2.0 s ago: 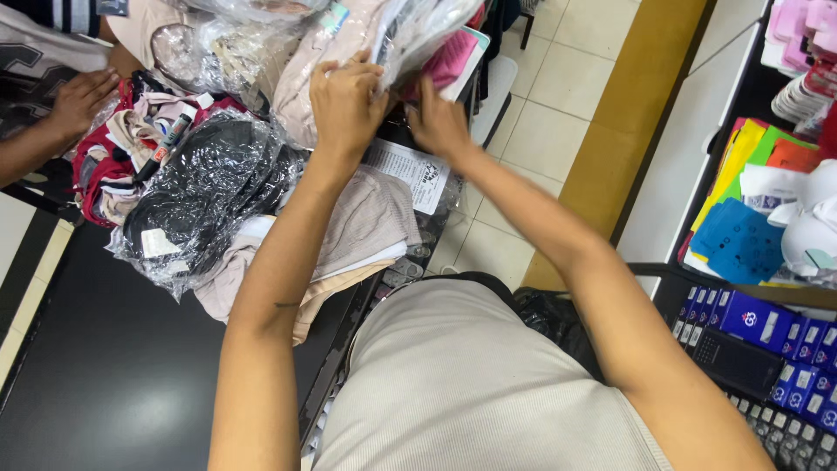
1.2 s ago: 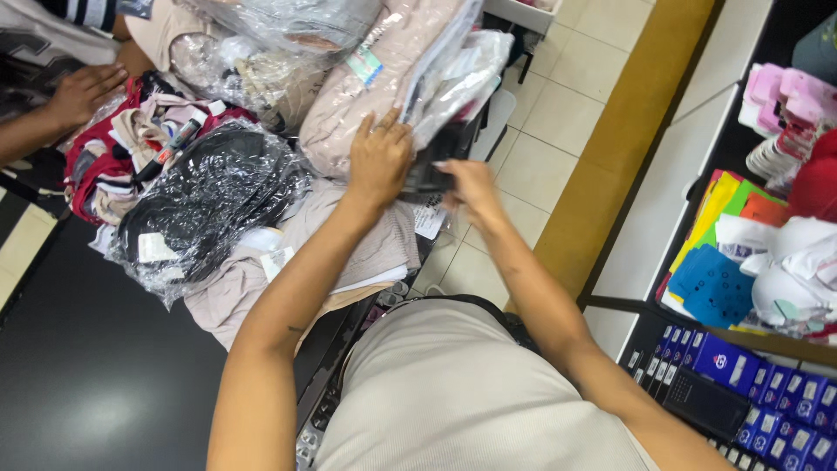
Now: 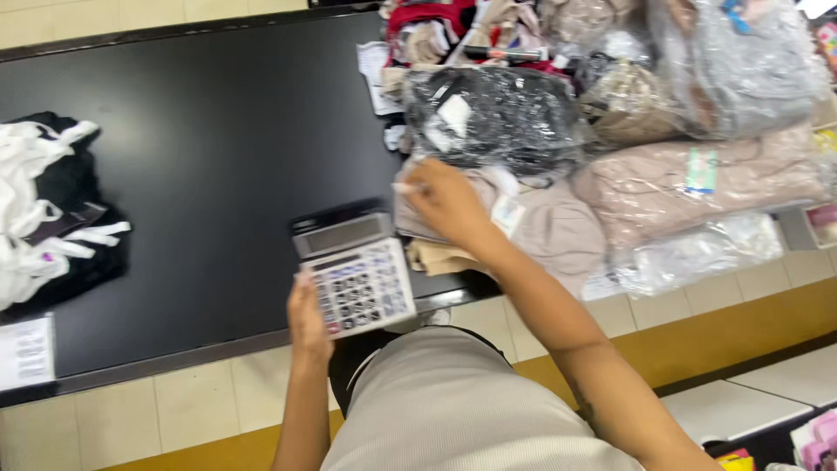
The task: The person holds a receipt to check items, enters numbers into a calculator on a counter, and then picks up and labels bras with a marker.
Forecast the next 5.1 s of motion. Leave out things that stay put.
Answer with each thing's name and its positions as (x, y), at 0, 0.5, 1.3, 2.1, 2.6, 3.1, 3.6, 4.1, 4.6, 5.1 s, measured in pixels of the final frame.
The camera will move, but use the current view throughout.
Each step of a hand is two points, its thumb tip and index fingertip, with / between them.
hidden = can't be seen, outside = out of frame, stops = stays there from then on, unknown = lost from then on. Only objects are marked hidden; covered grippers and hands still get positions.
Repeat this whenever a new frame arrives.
silver and black desktop calculator: (353, 271) (235, 248) outside stops
handwritten paper receipt: (377, 76) (375, 65) (121, 244) (121, 229) (101, 232) (113, 229) stops
left hand: (307, 284)/(317, 270) (205, 252)/(217, 251) (40, 298)/(100, 252) (47, 299)/(29, 259) outside (7, 299)/(9, 256) (8, 296)/(5, 247) (10, 288)/outside (0, 281)/outside (13, 285)/outside
right hand: (408, 197)/(406, 194) (370, 99)/(384, 67) (142, 252)/(148, 262) (146, 305)/(193, 237) (150, 313)/(193, 235) (160, 310)/(198, 235) (155, 308)/(189, 237) (159, 313)/(195, 243) (174, 319)/(200, 253) (172, 321)/(190, 257)

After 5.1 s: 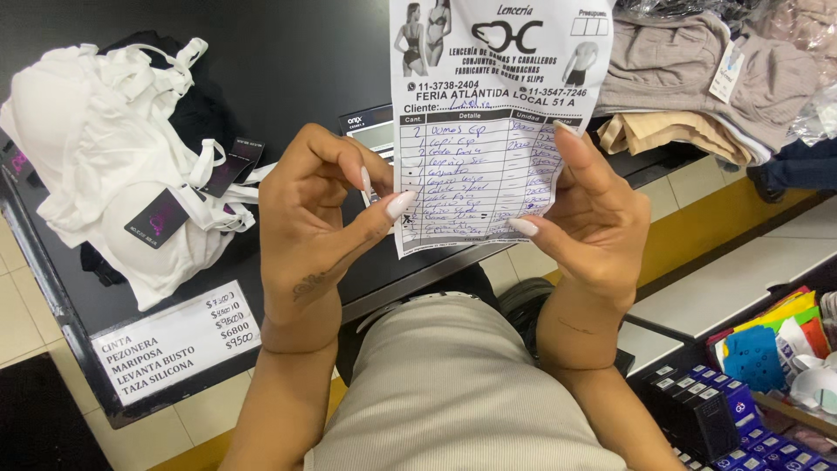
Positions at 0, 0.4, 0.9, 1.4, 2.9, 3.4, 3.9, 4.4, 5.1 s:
handwritten paper receipt: (492, 120) (490, 125) (492, 121) (488, 118) (500, 110) (510, 106) (526, 101) (456, 122) (468, 139)
left hand: (412, 203)/(359, 193) (411, 205)/(360, 192) (411, 205)/(369, 189) (406, 193)/(365, 183) (423, 178)/(434, 190) (421, 176)/(423, 200) (428, 193)/(438, 188) (410, 172)/(411, 158) (384, 137)/(386, 141)
right hand: (518, 228)/(565, 140) (518, 227)/(565, 141) (517, 227)/(565, 139) (517, 223)/(563, 137) (504, 209)/(545, 130) (509, 206)/(558, 122) (520, 198)/(579, 113) (478, 220)/(509, 142) (498, 155)/(484, 146)

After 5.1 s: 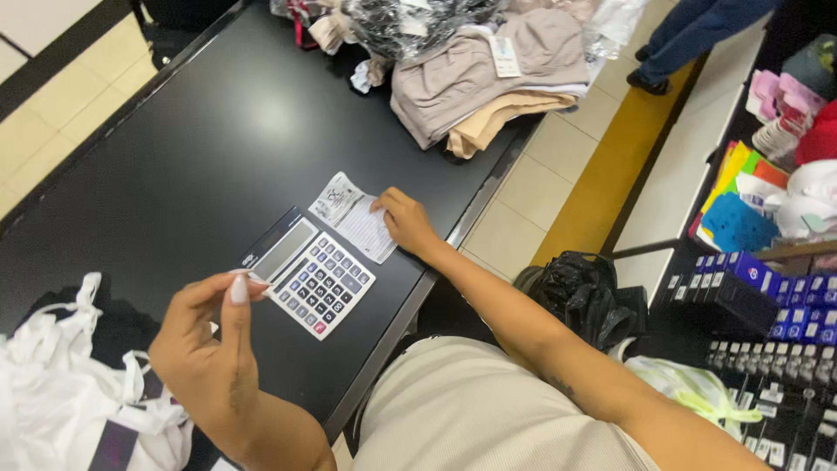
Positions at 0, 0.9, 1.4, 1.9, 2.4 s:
handwritten paper receipt: (354, 216) (356, 178) (354, 171) (365, 183) (345, 191)
left hand: (235, 283)/(241, 283) (446, 233)/(408, 204) (458, 246)/(420, 219) (448, 234)/(412, 200) (452, 249)/(414, 209)
right hand: (387, 212)/(370, 213) (416, 199)/(428, 170) (408, 194)/(410, 172) (397, 199)/(401, 176) (463, 227)/(471, 198)

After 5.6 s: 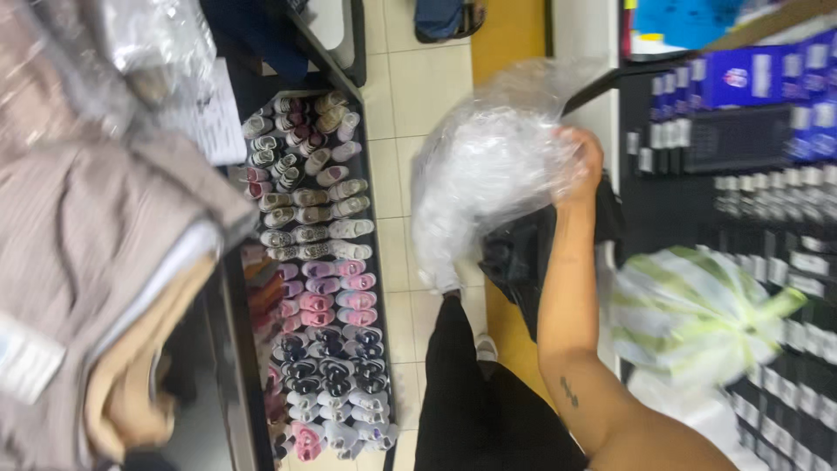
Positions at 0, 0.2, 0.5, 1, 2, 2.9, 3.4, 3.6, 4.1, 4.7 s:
clear plastic bag with marker writing: (490, 177) (572, 220) (620, 311) (519, 250) hidden hidden hidden hidden hidden hidden
right hand: (585, 160)/(571, 132) (592, 267)/(628, 245) (764, 379)/(732, 393) (634, 342)/(640, 352) (370, 301)/(373, 292) outside outside outside outside outside

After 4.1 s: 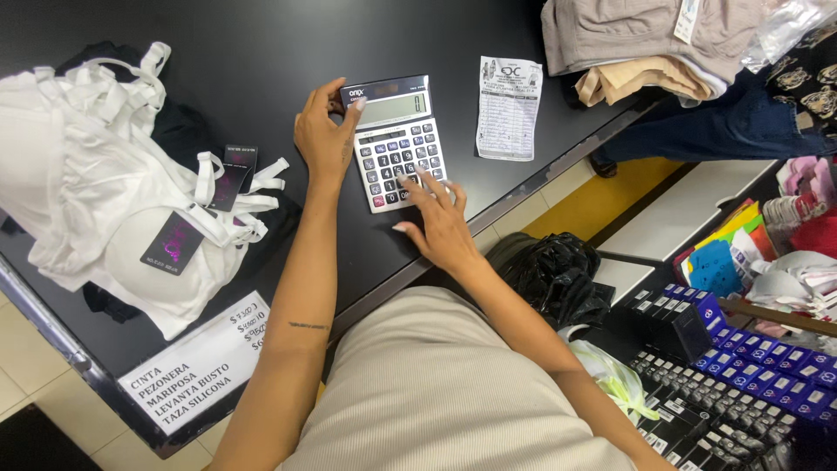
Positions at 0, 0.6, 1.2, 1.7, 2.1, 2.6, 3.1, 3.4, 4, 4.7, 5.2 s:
left hand: (366, 97)/(348, 78) (364, 100)/(347, 79) (362, 99)/(346, 78) (364, 97)/(346, 80) (364, 97)/(345, 79) (365, 99)/(346, 79) (363, 98)/(345, 78) (365, 95)/(346, 76) (363, 97)/(345, 78) (364, 96)/(345, 78) (333, 101)/(345, 78)
right hand: (395, 230)/(404, 196) (419, 212)/(429, 191) (392, 236)/(389, 226) (386, 233)/(398, 186) (390, 229)/(399, 185) (390, 241)/(387, 207) (416, 209)/(436, 169) (404, 222)/(399, 191) (406, 219)/(412, 190) (407, 218)/(418, 188) (406, 217)/(418, 184)

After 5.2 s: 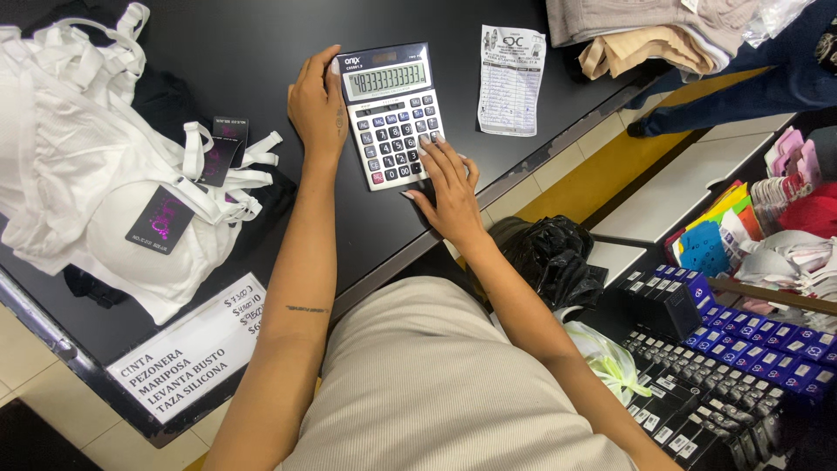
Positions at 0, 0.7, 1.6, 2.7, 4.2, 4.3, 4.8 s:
right hand: (407, 194)/(420, 158) (419, 188)/(416, 168) (393, 208)/(391, 186) (396, 190)/(416, 141) (397, 203)/(377, 194) (397, 204)/(378, 194) (395, 204)/(377, 185)

